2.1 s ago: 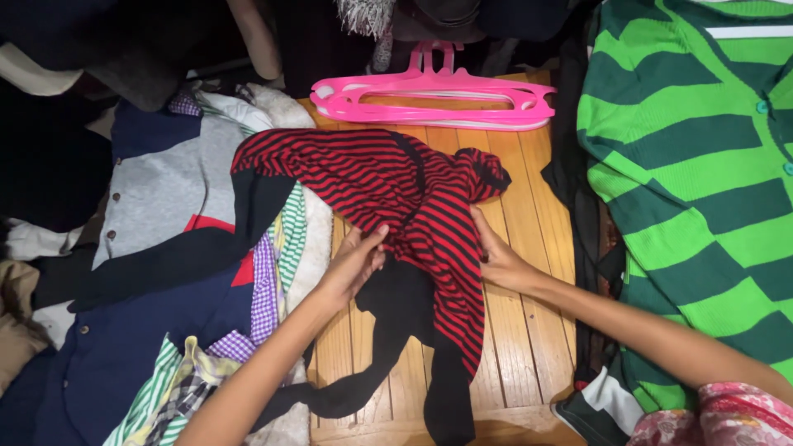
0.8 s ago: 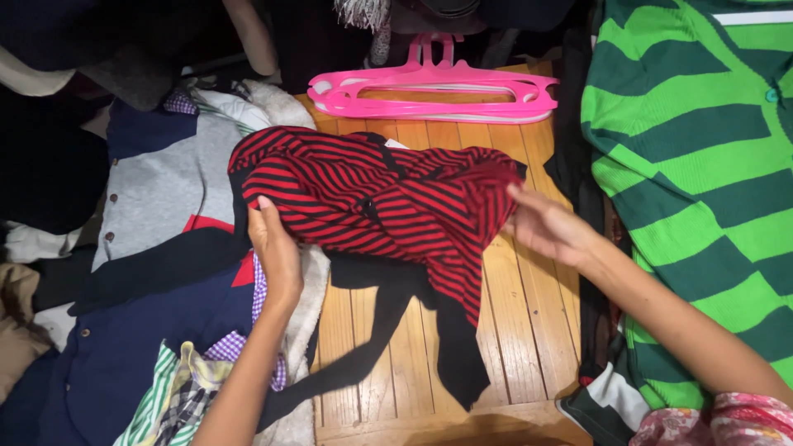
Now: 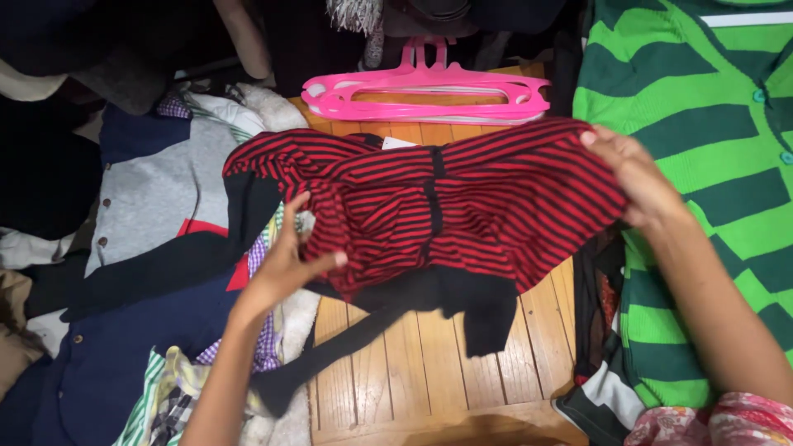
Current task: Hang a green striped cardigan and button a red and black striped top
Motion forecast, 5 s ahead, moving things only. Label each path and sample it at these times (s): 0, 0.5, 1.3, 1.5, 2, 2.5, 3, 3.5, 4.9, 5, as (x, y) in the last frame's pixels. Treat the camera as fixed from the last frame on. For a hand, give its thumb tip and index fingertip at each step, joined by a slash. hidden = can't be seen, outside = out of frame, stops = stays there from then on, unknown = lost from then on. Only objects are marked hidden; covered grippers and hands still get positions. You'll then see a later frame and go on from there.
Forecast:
red and black striped cardigan: (421, 217) (425, 211) (425, 214) (409, 186) (400, 184) (407, 180) (400, 183) (409, 188) (420, 219) (420, 219)
left hand: (342, 256)/(311, 194) (274, 231)/(284, 225) (287, 242)/(286, 227) (288, 240)/(282, 216) (303, 243)/(297, 217) (309, 245)/(308, 219) (313, 250)/(305, 222) (274, 241)/(261, 220) (434, 307)/(434, 303) (433, 307)/(434, 303)
right hand: (576, 136)/(563, 143) (598, 143)/(592, 121) (581, 179)/(562, 146) (593, 141)/(572, 121) (496, 262)/(474, 247) (709, 126)/(673, 145) (479, 253)/(470, 236) (551, 175)/(551, 150) (445, 312)/(448, 305) (440, 311)/(451, 307)

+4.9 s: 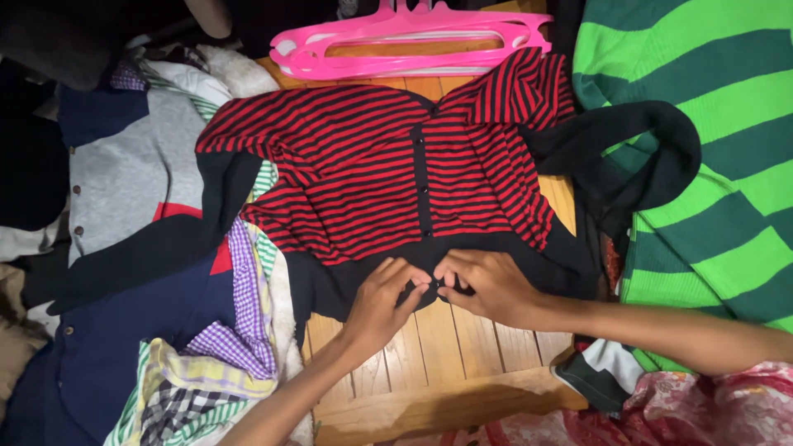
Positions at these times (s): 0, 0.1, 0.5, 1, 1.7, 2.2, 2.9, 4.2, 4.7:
right hand: (440, 291)/(443, 283) (435, 290)/(447, 286) (430, 282)/(441, 283) (435, 279)/(444, 284) (437, 281)/(439, 283) (433, 286)/(435, 282) (432, 283)/(434, 280) (436, 277)/(446, 275) (450, 272)/(447, 268)

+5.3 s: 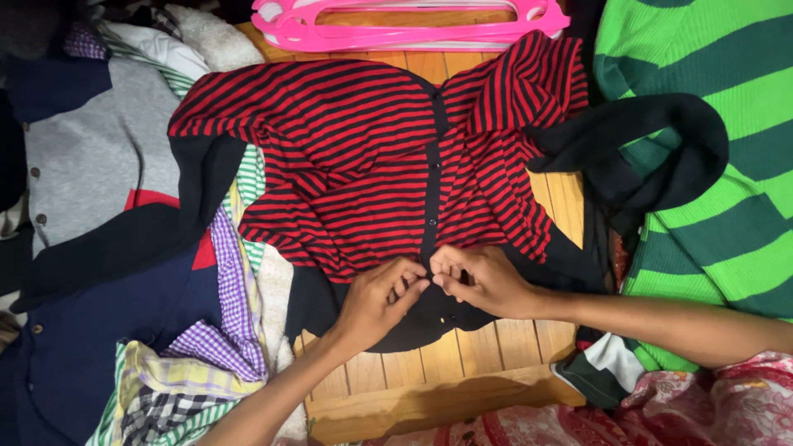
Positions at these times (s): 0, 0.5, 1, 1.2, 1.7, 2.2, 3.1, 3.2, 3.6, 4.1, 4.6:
red and black striped cardigan: (411, 196) (411, 197) (412, 197) (411, 196) (412, 197) (410, 197) (412, 220) stops
left hand: (424, 284)/(426, 274) (426, 285)/(416, 284) (426, 283)/(423, 277) (426, 281)/(422, 281) (426, 282)/(424, 282) (417, 271)/(421, 259) (446, 330)/(422, 343) (444, 312)/(440, 314) (429, 278)/(428, 259) (434, 275)/(424, 272) (431, 273)/(421, 272)
right hand: (436, 278)/(437, 277) (436, 281)/(438, 281) (435, 280)/(436, 282) (435, 279)/(435, 279) (436, 281)/(435, 283) (444, 265)/(436, 241) (439, 268)/(447, 254) (440, 265)/(447, 256) (439, 274)/(444, 251) (438, 275)/(445, 267) (439, 270)/(444, 265)

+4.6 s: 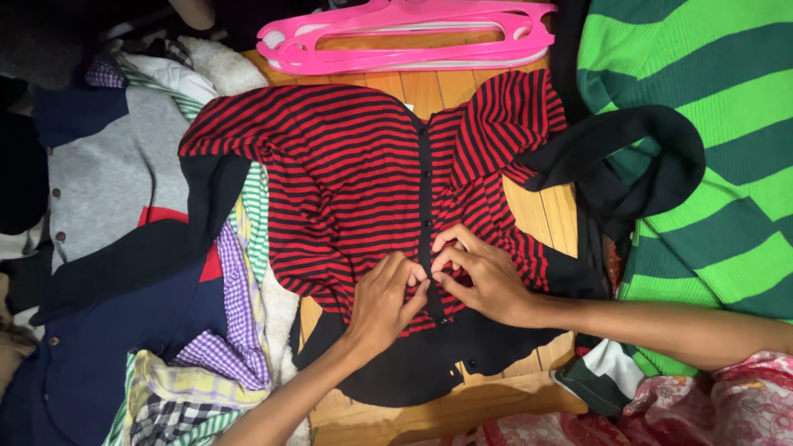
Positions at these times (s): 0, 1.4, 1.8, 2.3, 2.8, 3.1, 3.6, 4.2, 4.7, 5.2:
red and black striped cardigan: (409, 229) (408, 230) (410, 231) (416, 247) stops
left hand: (429, 281)/(420, 281) (433, 275)/(428, 273) (428, 270)/(422, 260) (461, 321)/(448, 316) (436, 276)/(435, 256) (430, 276)/(432, 253) (429, 274)/(424, 271) (431, 278)/(427, 277) (430, 274)/(434, 256) (421, 273)/(425, 267)
right hand: (436, 278)/(441, 273) (438, 271)/(443, 271) (444, 250)/(450, 236) (439, 260)/(456, 245) (437, 257)/(448, 242) (435, 257)/(451, 254) (433, 269)/(449, 270) (435, 270)/(447, 271) (439, 259)/(444, 251) (443, 246)/(447, 243)

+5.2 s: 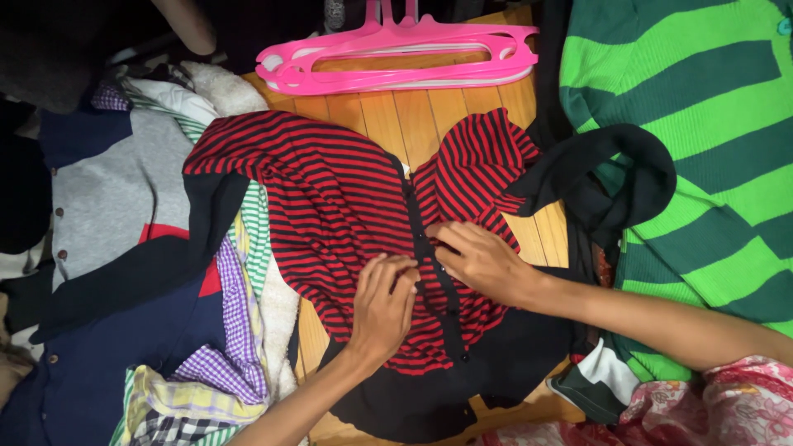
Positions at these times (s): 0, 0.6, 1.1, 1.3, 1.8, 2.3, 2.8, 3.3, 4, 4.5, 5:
red and black striped cardigan: (411, 260) (412, 267) (412, 267) (411, 267) (410, 267) (408, 268) (406, 263) (405, 241) stops
left hand: (413, 282)/(417, 277) (436, 305)/(438, 301) (422, 279)/(420, 279) (425, 282)/(419, 280) (424, 282)/(417, 283) (405, 269)/(406, 256) (354, 168)/(326, 142) (251, 149)/(249, 148) (404, 255)/(410, 237) (421, 323)/(415, 320) (404, 244)/(403, 238)
right hand: (435, 256)/(438, 253) (425, 266)/(437, 264) (427, 273)/(434, 271) (426, 276)/(435, 274) (427, 277)/(431, 267) (437, 220)/(437, 209) (463, 167)/(451, 149) (558, 111)/(530, 107) (452, 248)/(430, 228) (451, 299)/(469, 285) (426, 236)/(426, 231)

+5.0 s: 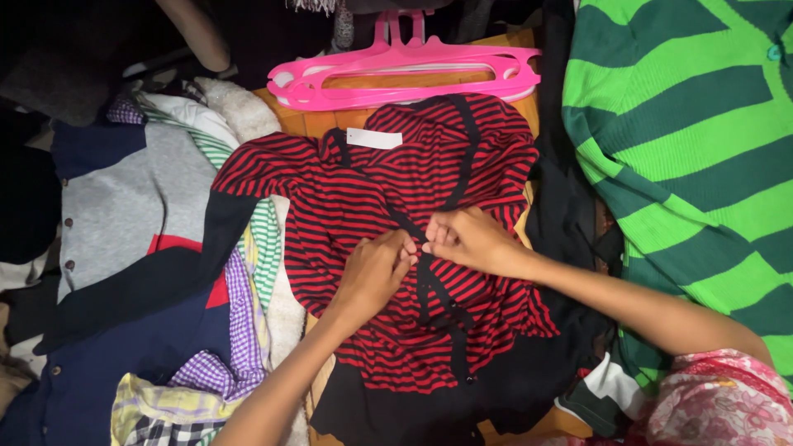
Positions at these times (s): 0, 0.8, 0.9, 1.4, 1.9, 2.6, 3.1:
left hand: (412, 258)/(412, 252) (417, 255)/(414, 252) (418, 255)/(413, 253) (416, 256)/(415, 252) (414, 246)/(419, 227) (317, 225)/(290, 237) (312, 235)/(266, 209)
right hand: (435, 251)/(434, 245) (425, 245)/(427, 248) (426, 245)/(428, 247) (426, 243)/(427, 245) (426, 247)/(422, 241) (481, 181)/(505, 178) (531, 157)/(558, 122)

